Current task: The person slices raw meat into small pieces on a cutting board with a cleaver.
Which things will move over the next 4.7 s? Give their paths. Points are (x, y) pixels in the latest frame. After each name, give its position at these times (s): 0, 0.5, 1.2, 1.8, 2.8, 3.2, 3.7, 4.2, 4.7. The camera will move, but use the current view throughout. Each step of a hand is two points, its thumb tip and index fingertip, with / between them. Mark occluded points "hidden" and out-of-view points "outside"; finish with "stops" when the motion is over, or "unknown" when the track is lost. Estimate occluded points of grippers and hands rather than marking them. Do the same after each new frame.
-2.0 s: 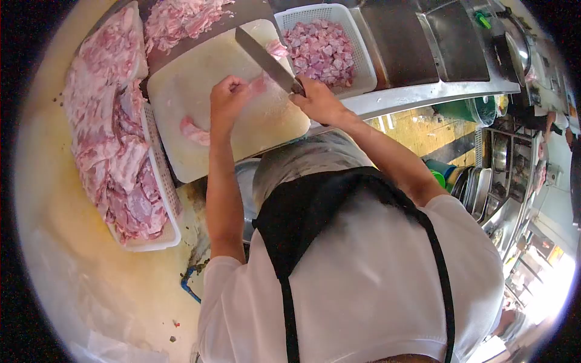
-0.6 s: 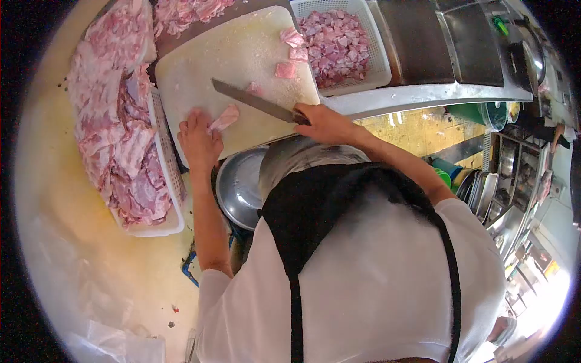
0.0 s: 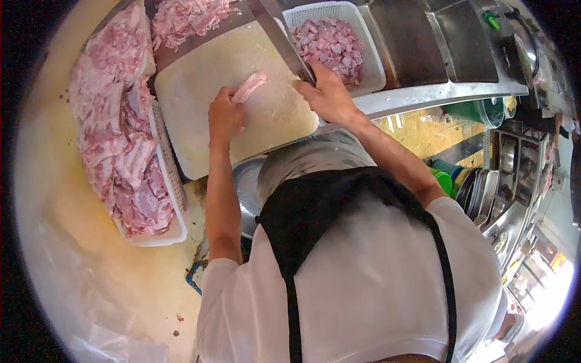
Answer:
cleaver: (283, 44) (254, 59) (284, 51) (278, 42) (233, 76) (340, 38) (266, 61) stops
curved strip of raw meat: (248, 88) (235, 103) (264, 85) (252, 95) (251, 110) (178, 94) hidden hidden hidden
left hand: (241, 100)/(237, 98) (229, 116)/(221, 114) (254, 92)/(250, 92) (226, 107)/(222, 107) (250, 114)/(250, 110) (182, 87)/(178, 88) (127, 180)/(119, 181) (111, 204)/(104, 202) (105, 212)/(104, 211)
right hand: (298, 83)/(305, 68) (267, 91)/(273, 76) (305, 84)/(311, 73) (284, 79)/(292, 63) (263, 101)/(269, 93) (340, 62)/(344, 62) (291, 100)/(292, 84) (287, 92)/(289, 82) (291, 91)/(291, 79)

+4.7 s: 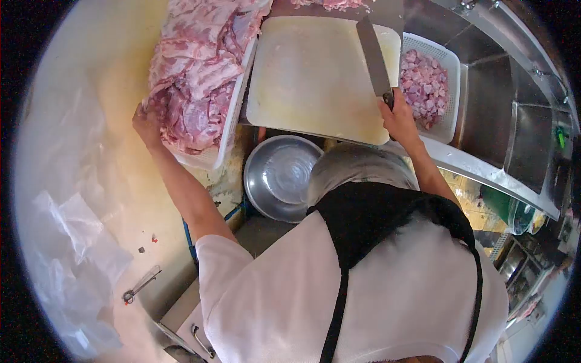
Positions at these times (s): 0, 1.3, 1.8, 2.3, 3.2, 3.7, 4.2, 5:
cleaver: (376, 62) (435, 90) (336, 80) (349, 97) (414, 118) (406, 96) (342, 55) (356, 95)
long slab of raw ribs: (189, 74) (342, 70) (336, 67) (351, 50) (351, 45) (342, 58) (336, 55) (343, 59)
flat fatty piece of raw meat: hidden hidden hidden (289, 104) (266, 95) stops
left hand: (152, 103)/(151, 102) (293, 88)/(281, 84) (305, 92)/(291, 86) (275, 94)/(268, 85) (359, 30)/(357, 22) (314, 64)/(317, 57) (317, 47)/(310, 35) (298, 38)/(297, 38)
right hand: (383, 101)/(388, 92) (435, 126)/(434, 120) (360, 114)/(363, 100) (379, 132)/(382, 119) (426, 155)/(429, 145) (418, 135)/(421, 124) (355, 88)/(363, 81) (381, 149)/(389, 139)

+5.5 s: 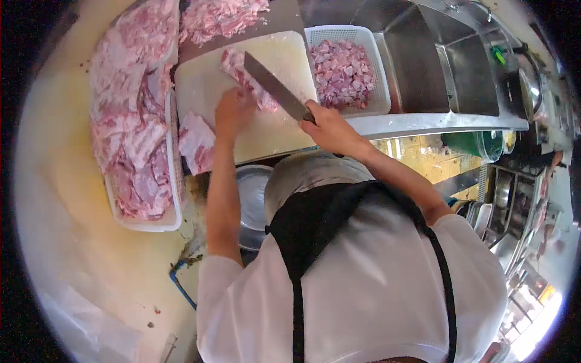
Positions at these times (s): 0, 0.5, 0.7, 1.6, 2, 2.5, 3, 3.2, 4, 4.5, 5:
cleaver: (277, 88) (292, 87) (303, 77) (215, 47) (281, 96) (322, 100) (326, 97) (328, 84) (278, 62) (278, 60) (292, 72)
long slab of raw ribs: (248, 82) (248, 82) (257, 76) (257, 87) (260, 79) (255, 75) (269, 74) (271, 80) (274, 101) (267, 108) (263, 110)
thin strip of rib meat: (241, 98) (223, 141) (222, 147) stops
left hand: (247, 99)/(240, 94) (246, 118)/(242, 116) (276, 105)/(272, 101) (241, 69)/(231, 56) (235, 73)/(232, 70) (224, 102)/(219, 98) (277, 61)/(268, 63) (268, 89)/(264, 94) (261, 117)/(254, 115) (260, 121)/(253, 119) (263, 114)/(258, 107)
right hand: (306, 123)/(311, 113) (315, 125)/(320, 114) (321, 116)/(328, 105) (237, 73)/(243, 63) (326, 134)/(328, 123) (347, 132)/(349, 123) (348, 131)/(346, 118) (347, 124)/(347, 111) (297, 93)/(301, 80) (292, 86)/(297, 72) (313, 104)/(318, 95)

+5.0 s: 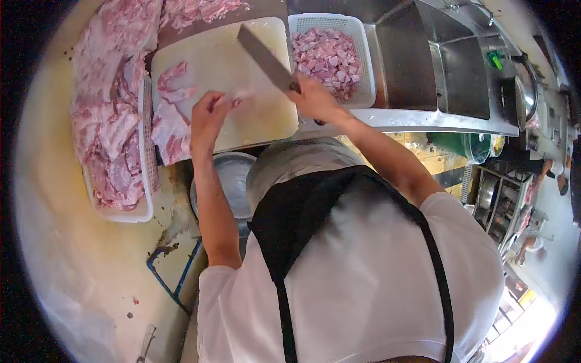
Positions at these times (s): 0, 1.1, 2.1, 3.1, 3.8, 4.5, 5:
cleaver: (268, 60) (249, 67) (232, 85) (287, 69) (268, 25) (222, 90) (249, 40)
long bent strip of rib meat: (172, 83) (172, 83) (172, 83) (175, 79) (244, 97) (231, 111) (246, 99)
left hand: (233, 104)/(229, 97) (236, 103)/(230, 96) (231, 100)/(226, 95) (173, 81)/(164, 86) (235, 105)/(228, 110) (227, 118)/(218, 115) (237, 106)/(231, 107)
right hand: (287, 95)/(294, 85) (273, 99)/(278, 90) (257, 111)/(263, 98) (306, 108)/(312, 97) (282, 77)/(291, 60) (250, 117)/(253, 105) (265, 87)/(274, 74)

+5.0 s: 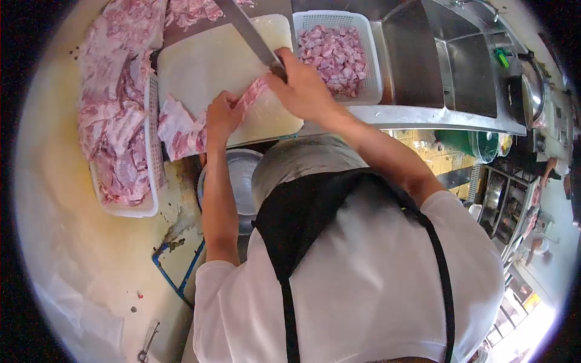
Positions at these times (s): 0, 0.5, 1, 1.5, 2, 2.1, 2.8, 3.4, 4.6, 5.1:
cleaver: (251, 36) (267, 55) (269, 59) (255, 60) (234, 77) (260, 63) (290, 59) (245, 25) (252, 36) (267, 58)
thin strip of rib meat: (200, 132) (200, 132) (200, 132) (200, 132) (200, 132) (200, 132) (196, 125) (237, 88) (246, 87) (246, 85)
long bent strip of rib meat: (251, 95) (251, 85) (245, 93) (242, 97) (252, 107) hidden hidden hidden hidden hidden
left hand: (242, 103)/(237, 103) (244, 90)/(239, 90) (242, 93)/(236, 92) (241, 98)/(237, 96) (246, 109)/(243, 103) (243, 108)/(241, 104) (196, 124)/(190, 122) (228, 101)/(221, 101) (239, 91)/(234, 90) (241, 86)/(239, 87)
right hand: (269, 83)/(278, 70) (288, 93)/(295, 81) (278, 87)/(284, 72) (266, 91)/(273, 78) (264, 103)/(269, 94) (285, 93)/(292, 83) (307, 96)/(312, 83) (256, 66)/(265, 53) (273, 78)/(281, 66) (287, 91)/(295, 82)

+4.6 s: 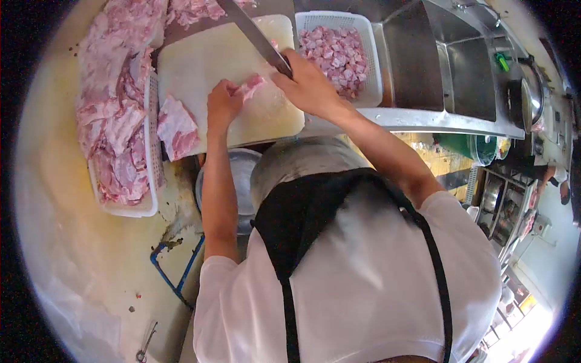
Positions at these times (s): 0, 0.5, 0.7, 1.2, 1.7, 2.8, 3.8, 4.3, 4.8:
cleaver: (255, 36) (270, 59) (261, 37) (287, 39) (290, 49) (288, 65) (220, 85) (262, 105) (302, 98)
flat fatty piece of raw meat: (177, 127) (177, 127) (177, 127) (177, 127) (177, 127) (212, 61) (227, 68) stops
left hand: (240, 91)/(235, 91) (242, 87)/(241, 88) (230, 93)/(227, 92) (253, 98)/(243, 99) (142, 80)/(137, 78) (205, 76)/(206, 67) (208, 86)/(205, 81) (204, 83)/(200, 82) (244, 98)/(240, 95)
right hand: (276, 80)/(284, 68) (289, 93)/(297, 83) (273, 77)/(284, 66) (307, 72)/(314, 59) (307, 87)/(313, 81) (309, 101)/(313, 88) (251, 108)/(254, 97) (315, 137)/(314, 125) (332, 130)/(335, 126)

